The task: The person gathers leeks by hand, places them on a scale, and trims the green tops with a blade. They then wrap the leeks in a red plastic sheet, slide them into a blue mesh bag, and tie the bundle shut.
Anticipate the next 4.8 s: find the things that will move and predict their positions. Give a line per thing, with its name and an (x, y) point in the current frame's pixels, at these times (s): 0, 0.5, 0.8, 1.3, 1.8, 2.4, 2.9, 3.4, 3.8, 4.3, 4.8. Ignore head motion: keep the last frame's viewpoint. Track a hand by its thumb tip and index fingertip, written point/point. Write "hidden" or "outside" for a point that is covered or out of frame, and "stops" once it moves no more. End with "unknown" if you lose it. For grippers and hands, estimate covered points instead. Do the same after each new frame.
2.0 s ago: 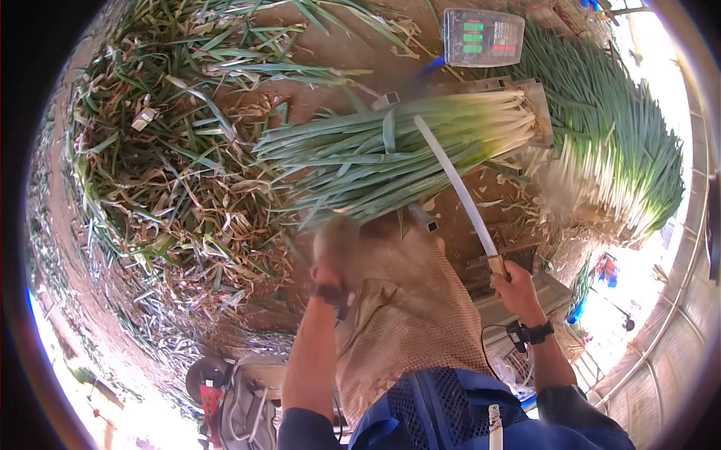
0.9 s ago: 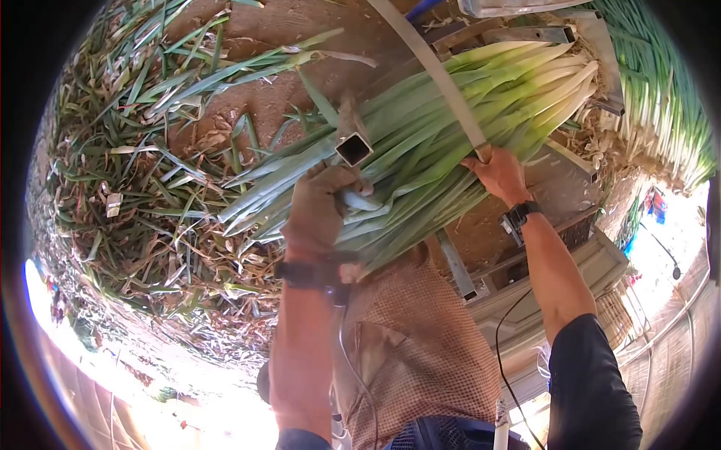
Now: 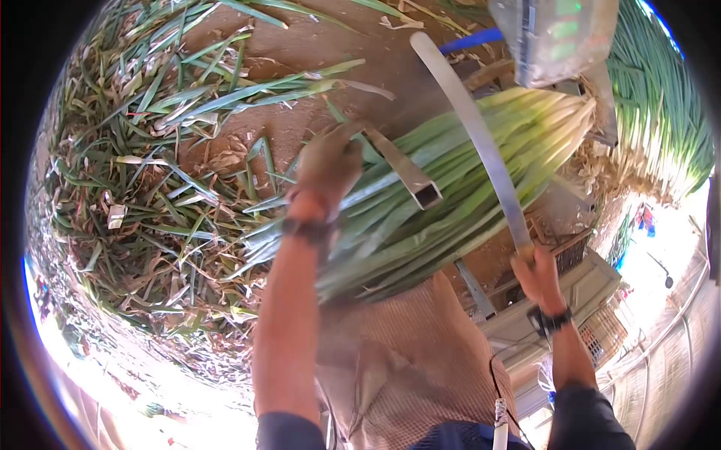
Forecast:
long knife with wooden handle: (481, 141) (381, 200) (349, 193) (315, 177) (310, 183) (255, 175) (290, 186) (325, 206) (358, 231) (394, 246) (438, 276)
bundle of leeks: (473, 169) (456, 171) (459, 162) (457, 162) (465, 159) (466, 155) (489, 149) (492, 151) (491, 155) (486, 155) (485, 156)
bunch of green leek tops: (338, 236) (356, 226) (368, 227) (370, 233) (380, 239) (384, 240) (405, 252) (412, 258) (421, 270) (423, 275) (419, 276)
left hand: (358, 142)/(357, 127) (355, 159)/(352, 159) (367, 144)/(367, 135) (365, 174)/(376, 171) (364, 174)/(375, 169) (366, 169)/(375, 163) (386, 191)/(396, 187) (393, 209)/(402, 205) (398, 215)/(406, 211) (401, 223)/(408, 219) (398, 229)/(405, 225)
right hand: (516, 258)/(521, 257) (515, 376)/(524, 348) (493, 347)/(489, 311) (462, 316)/(461, 274) (472, 314)/(462, 265) (430, 260)/(409, 209) (438, 286)/(422, 236) (453, 290)/(439, 250) (466, 317)/(453, 278) (478, 335)/(465, 292) (485, 361)/(497, 337)

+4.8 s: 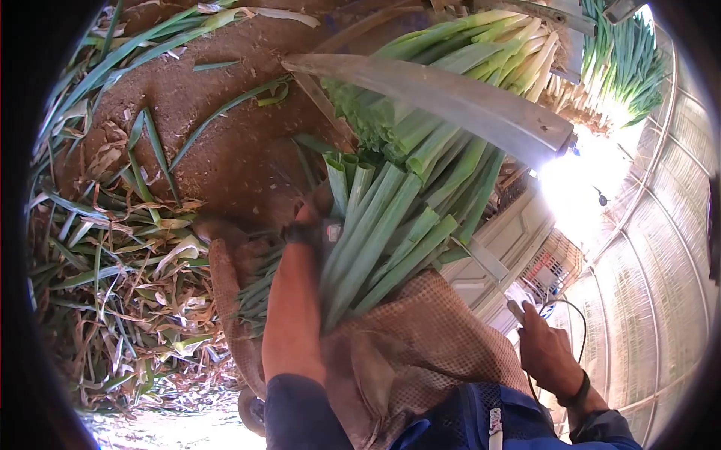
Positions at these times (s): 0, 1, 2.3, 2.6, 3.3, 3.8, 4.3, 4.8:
long knife with wooden handle: (482, 262) hidden (348, 245) (358, 259) (209, 264) stops
bundle of leeks: (451, 84) (442, 87) (462, 65) stops
bunch of green leek tops: (372, 236) (363, 236) (83, 285) stops
left hand: (348, 189)/(355, 182) (345, 201)/(350, 192) (346, 425)/(341, 417) (355, 414)/(350, 410) (407, 414)/(403, 406) (380, 403)/(378, 396) (469, 355)/(464, 352) (535, 318)/(525, 313)
right hand: (518, 332)/(523, 303) (436, 268)/(436, 265) (467, 415)/(468, 405) (503, 375)/(503, 365) (497, 353)/(493, 345) (531, 328)/(527, 331) (569, 288)/(563, 289) (577, 248)/(573, 250)

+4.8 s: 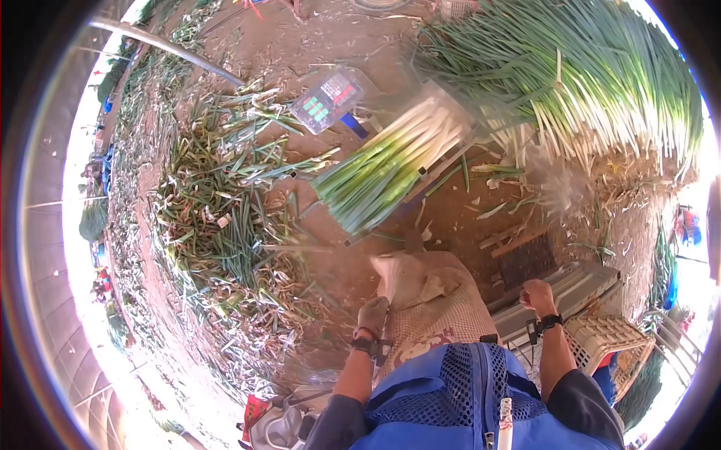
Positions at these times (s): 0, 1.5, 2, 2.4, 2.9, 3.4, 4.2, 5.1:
bundle of leeks: (389, 160) (399, 156) (407, 147) (404, 144) (407, 139) (403, 140) (401, 140) (419, 122)
metal end plate with prongs: (453, 103) (453, 103) (453, 103) (453, 103) (453, 103) (453, 103) (453, 103) (474, 99)
left hand: (385, 301)/(387, 301) (404, 186)/(398, 180) (385, 166)/(385, 163) (386, 164)/(385, 159) (382, 169)/(380, 165) (392, 162)/(387, 154) (393, 142)/(379, 139) (389, 144)/(379, 141)
right hand: (527, 285)/(523, 288) (433, 146)/(434, 155) (425, 137)/(428, 147) (429, 137)/(433, 138) (423, 147)/(424, 145) (416, 127)/(416, 124) (413, 135)/(414, 132) (482, 93)/(487, 95)

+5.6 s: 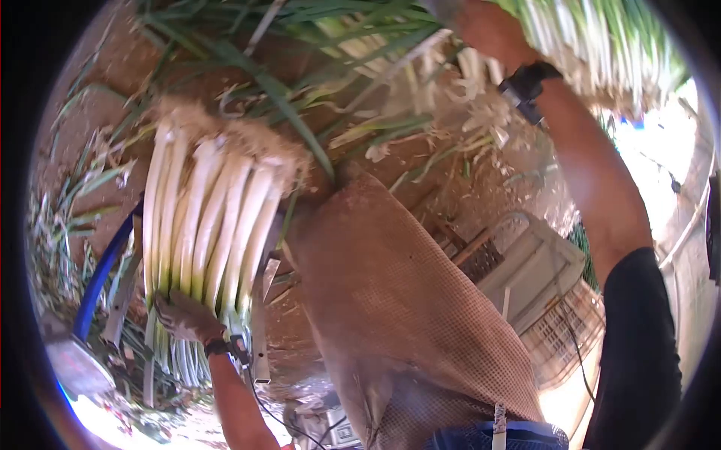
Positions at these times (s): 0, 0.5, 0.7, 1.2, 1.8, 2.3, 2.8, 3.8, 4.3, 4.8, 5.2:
bundle of leeks: (208, 236) (355, 342) stops
metal end plate with prongs: (434, 13) outside stops
beige plastic basket: (566, 335) (566, 335) (566, 335) (566, 335) (580, 329) stops
red plastic sheet: hidden hidden hidden hidden hidden (584, 330) (586, 324) (605, 333) (606, 338) (598, 344) (604, 340)
stack of blue mesh bags: hidden (562, 382) (562, 382) (562, 382) (576, 366) (578, 362) (573, 365) stops
stack of red plastic sheets: hidden hidden hidden hidden hidden (595, 339) (596, 330) (596, 330) (596, 330) (596, 330) (581, 324)
left hand: (172, 290)/(158, 292) (154, 304)/(153, 291) (181, 318)/(179, 304) (279, 389)/(263, 369) (430, 369)/(418, 373) (523, 361)/(525, 364) (573, 308)/(561, 300) (630, 335)/(623, 331) (602, 350)/(598, 349) (601, 349)/(598, 343) (612, 344)/(610, 342)
right hand: (462, 18)/(467, 15) (463, 354)/(461, 355) (480, 380)/(475, 380) (551, 376)/(539, 368) (555, 368)/(550, 363) (554, 376)/(550, 373) (576, 348)/(570, 346) (597, 350)/(594, 353) (597, 358)/(597, 361) (603, 359)/(597, 355) (577, 342)/(575, 338)

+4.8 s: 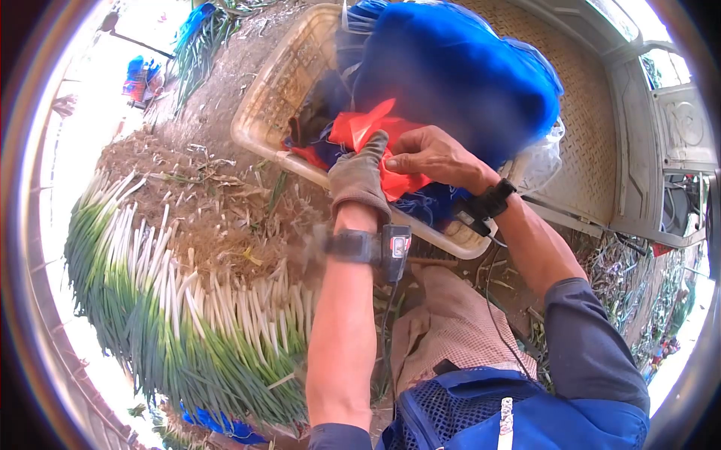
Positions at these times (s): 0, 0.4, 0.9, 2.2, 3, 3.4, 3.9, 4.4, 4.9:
red plastic sheet: (377, 146) (360, 165) (333, 176) (291, 325) (350, 360) (355, 364) (357, 376) (361, 415) (404, 440)
blue mesh bag: hidden hidden hidden hidden (468, 41) (458, 38) outside outside (288, 392)
stack of red plastic sheets: (397, 141) (377, 123) stops
left hand: (378, 135)/(376, 152) (346, 157)/(349, 160) (339, 170)/(342, 183) (275, 351)/(282, 336) (328, 369)/(333, 360) (336, 377)/(341, 368) (346, 389)/(349, 379) (378, 433)/(373, 426) (412, 443)/(409, 439)
right hand: (390, 162)/(395, 166) (408, 107)/(405, 110) (357, 188)/(362, 188) (384, 241)/(389, 237) (487, 29)/(487, 25) (483, 21)/(487, 26) unknown

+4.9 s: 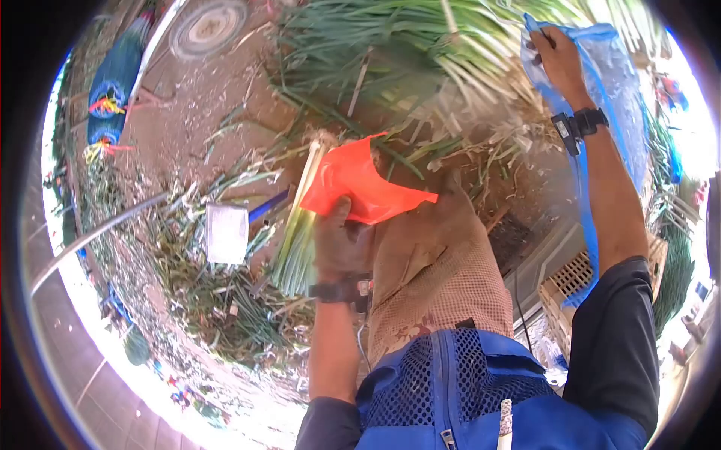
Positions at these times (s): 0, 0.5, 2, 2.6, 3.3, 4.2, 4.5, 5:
red plastic sheet: (360, 183) (361, 167) (417, 133) (441, 137) (422, 148) (407, 162) stops
blue mesh bag: (603, 135) (475, 152) (416, 104) stops
left hand: (349, 200)/(347, 188) (348, 169)/(349, 163) (400, 147)/(401, 146) (418, 152)/(413, 146) (409, 151)/(409, 156) (390, 176)/(390, 175) (390, 177)/(391, 176) (418, 162)/(415, 166)
right hand: (536, 32)/(534, 42) (473, 85)/(477, 87) (443, 120)/(445, 129) (465, 115)/(463, 124) (448, 146)/(452, 140) (438, 158)/(436, 163) (431, 155)/(430, 162) (418, 166)/(425, 168)

